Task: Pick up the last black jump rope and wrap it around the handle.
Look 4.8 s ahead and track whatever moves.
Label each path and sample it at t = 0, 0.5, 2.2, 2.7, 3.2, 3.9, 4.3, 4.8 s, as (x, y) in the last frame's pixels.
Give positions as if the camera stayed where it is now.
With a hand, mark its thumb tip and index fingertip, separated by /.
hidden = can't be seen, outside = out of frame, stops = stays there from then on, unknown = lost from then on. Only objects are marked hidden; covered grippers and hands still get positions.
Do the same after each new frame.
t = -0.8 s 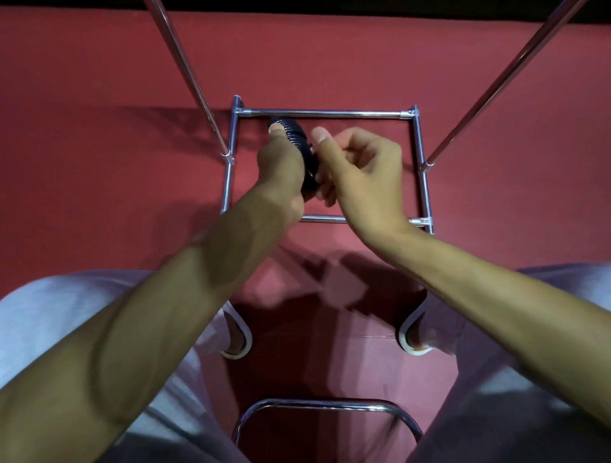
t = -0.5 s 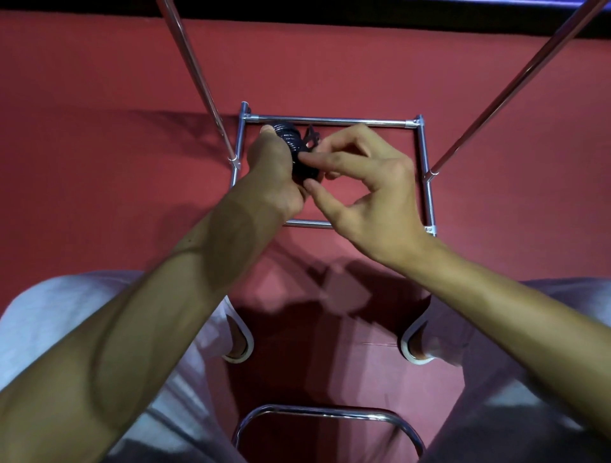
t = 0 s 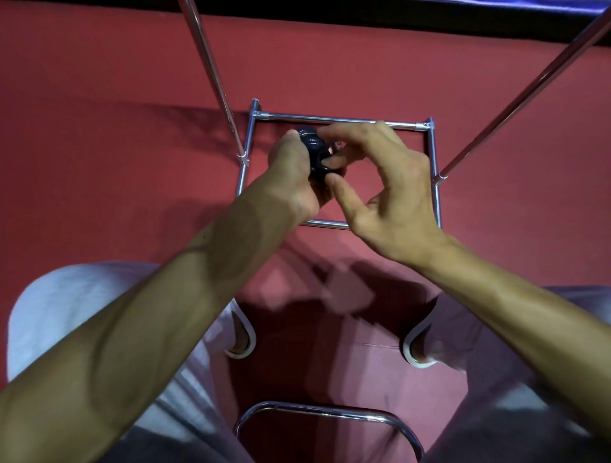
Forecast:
coiled black jump rope: (316, 157) (319, 165) (324, 185) (349, 184) (356, 176) (313, 215) (307, 219) (323, 214)
right hand: (339, 175)/(328, 136) (336, 180)/(322, 153) (330, 194)/(327, 183) (374, 157)/(382, 154) (378, 154)/(378, 153) (372, 184)/(395, 219) (381, 195)/(414, 217) (378, 209)/(416, 219)

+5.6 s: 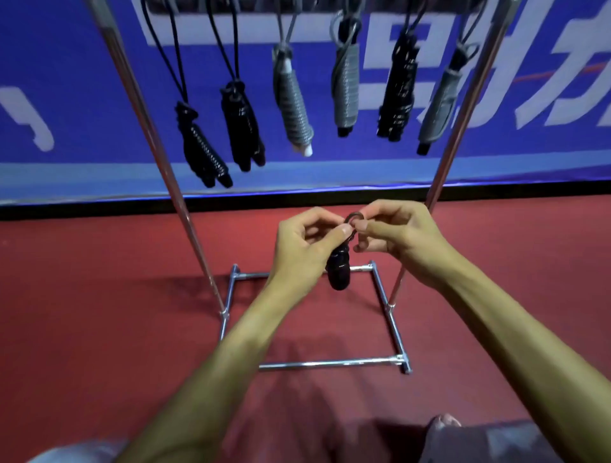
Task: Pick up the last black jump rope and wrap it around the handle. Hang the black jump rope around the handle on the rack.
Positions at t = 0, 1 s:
coiled black jump rope: (338, 264) (486, 84)
left hand: (347, 231)/(344, 231) outside
right hand: (356, 227)/(355, 226) outside

